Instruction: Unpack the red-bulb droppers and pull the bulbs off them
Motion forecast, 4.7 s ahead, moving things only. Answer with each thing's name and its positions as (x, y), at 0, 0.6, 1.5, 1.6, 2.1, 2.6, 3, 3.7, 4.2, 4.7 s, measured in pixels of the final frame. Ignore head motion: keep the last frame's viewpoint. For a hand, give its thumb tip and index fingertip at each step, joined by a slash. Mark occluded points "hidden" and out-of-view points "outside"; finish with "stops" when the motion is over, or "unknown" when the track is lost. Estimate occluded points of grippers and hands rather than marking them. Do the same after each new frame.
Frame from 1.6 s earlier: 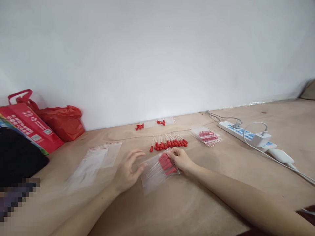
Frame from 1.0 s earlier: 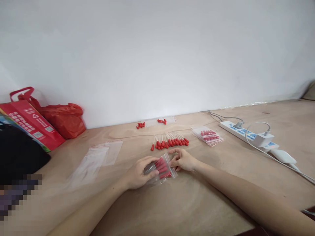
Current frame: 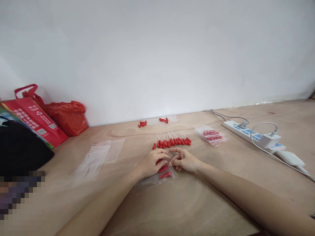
left hand: (166, 160)/(171, 161) (166, 161)/(170, 162) (164, 162)/(172, 164) (164, 162)/(171, 165) (165, 164)/(173, 168) (166, 166)/(169, 168) (165, 167)/(170, 170) (166, 166)/(166, 171) (166, 164)/(167, 168) (168, 162)/(168, 170)
right hand: (171, 164)/(169, 152) (174, 168)/(172, 169) (174, 166)/(174, 171) (174, 166)/(174, 172) (173, 169)/(171, 172) (173, 167)/(175, 170) (171, 170)/(174, 172) (171, 170)/(172, 172) (171, 168)/(173, 170) (172, 166)/(173, 170)

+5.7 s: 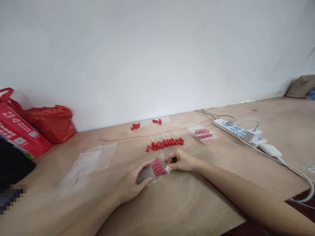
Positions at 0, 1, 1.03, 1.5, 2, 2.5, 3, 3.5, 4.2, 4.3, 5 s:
bunch of red-bulb droppers: hidden hidden hidden (162, 163) (170, 160) (185, 127) (176, 137) (179, 138) stops
left hand: (150, 178)/(153, 164) (149, 178)/(152, 165) (149, 177)/(152, 165) (148, 177)/(152, 166) (146, 177)/(149, 165) (146, 178)/(150, 166) (146, 178)/(150, 167) (146, 178)/(150, 168) (145, 178)/(150, 167) (145, 179)/(150, 167) (148, 186)/(151, 167)
right hand: (165, 172)/(161, 166) (164, 177)/(162, 167) (164, 176)/(162, 166) (161, 170)/(163, 163) (168, 154)/(172, 154) (186, 127)/(188, 127) (179, 139)/(173, 137) (181, 136)/(177, 133) (176, 140)/(175, 139) (175, 141)/(174, 141) (159, 176)/(161, 166)

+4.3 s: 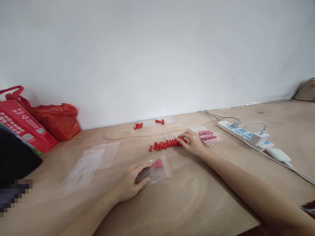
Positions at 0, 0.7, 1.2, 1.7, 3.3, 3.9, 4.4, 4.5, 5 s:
clear zip bag: (155, 170) (156, 173) (156, 173) (155, 172) (84, 168) (78, 175) (83, 170) stops
clear zip bag: (205, 134) (205, 134) (205, 134) (205, 134) (200, 135) (194, 133) (151, 175) (151, 175) (151, 179)
bunch of red-bulb droppers: (155, 166) (159, 170) (169, 167) (179, 142) (182, 140) hidden hidden hidden hidden
left hand: (148, 178)/(152, 167) (150, 186)/(154, 166) (150, 185)/(154, 167) (153, 186)/(158, 170) (81, 164)/(69, 162) (111, 155)/(106, 148) (144, 167)/(145, 166) (146, 167)/(147, 166) (162, 162)/(168, 165)
right hand: (178, 141)/(177, 141) (161, 176)/(164, 166) (172, 172)/(173, 165) (185, 139)/(182, 136) (201, 139)/(199, 134) (206, 121)/(204, 123) (160, 160)/(161, 157) (162, 161)/(162, 157) (165, 172)/(166, 157)

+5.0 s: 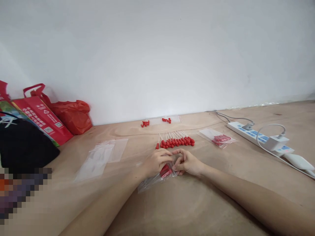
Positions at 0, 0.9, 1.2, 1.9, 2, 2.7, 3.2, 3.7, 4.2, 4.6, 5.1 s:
clear zip bag: (158, 176) (158, 176) (159, 176) (159, 175) (159, 175) (159, 175) (159, 174) (158, 173) (157, 176) (159, 171) (160, 169)
left hand: (168, 159)/(174, 163) (169, 160)/(173, 164) (170, 161)/(173, 164) (167, 160)/(170, 164) (168, 160)/(169, 164) (169, 160)/(171, 164) (167, 160)/(171, 164) (165, 158)/(170, 163) (171, 164)/(167, 168) (164, 158)/(170, 154) (158, 180)/(161, 160)
right hand: (172, 170)/(172, 155) (176, 168)/(171, 154) (176, 170)/(172, 155) (175, 169)/(172, 158) (173, 166)/(172, 158) (175, 169)/(172, 157) (176, 167)/(173, 160) (175, 166)/(175, 169) (176, 164)/(176, 169) (179, 167)/(178, 168) (173, 167)/(167, 163)

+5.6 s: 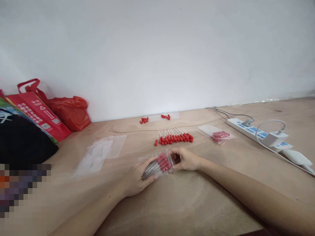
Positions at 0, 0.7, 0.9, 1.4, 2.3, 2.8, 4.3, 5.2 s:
clear zip bag: (158, 166) (159, 167) (160, 166) (159, 165) (148, 166) (148, 166) (154, 167) (154, 167)
bunch of red-bulb droppers: hidden (168, 164) (174, 160) (181, 157) (157, 132) (152, 144) stops
bunch of red-bulb droppers: hidden hidden (161, 161) (158, 160) (150, 160) (150, 160) (157, 164) (174, 152)
left hand: (156, 176)/(158, 158) (155, 177)/(162, 164) (155, 176)/(162, 163) (150, 175)/(158, 166) (144, 142)/(144, 140) (154, 139)/(153, 137) (155, 173)/(159, 155) (151, 174)/(157, 160)
right hand: (170, 174)/(167, 163) (175, 174)/(173, 165) (177, 167)/(176, 160) (184, 163)/(183, 157) (158, 134)/(156, 134) (153, 142)/(153, 137) (160, 169)/(164, 162) (178, 152)/(177, 148)

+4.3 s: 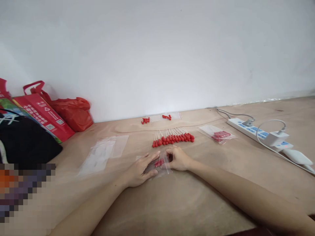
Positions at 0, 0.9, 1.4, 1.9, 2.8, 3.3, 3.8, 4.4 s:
clear zip bag: (156, 167) (156, 166) (146, 165) (148, 169) (146, 177) (143, 175) (97, 159) (98, 160)
bunch of red-bulb droppers: (159, 163) (175, 151) (175, 126) (164, 136) stops
left hand: (157, 172)/(160, 154) (153, 173)/(159, 160) (161, 183)/(168, 165) (148, 160)/(150, 155) (148, 166)/(143, 164) (146, 162)/(140, 161) (99, 148)/(91, 145) (104, 146)/(102, 140)
right hand: (162, 168)/(166, 162) (180, 152)/(179, 147) (179, 125)/(177, 122) (166, 139)/(160, 138) (167, 143)/(160, 142) (166, 141)/(164, 139) (166, 142)/(163, 140) (162, 138)/(162, 138)

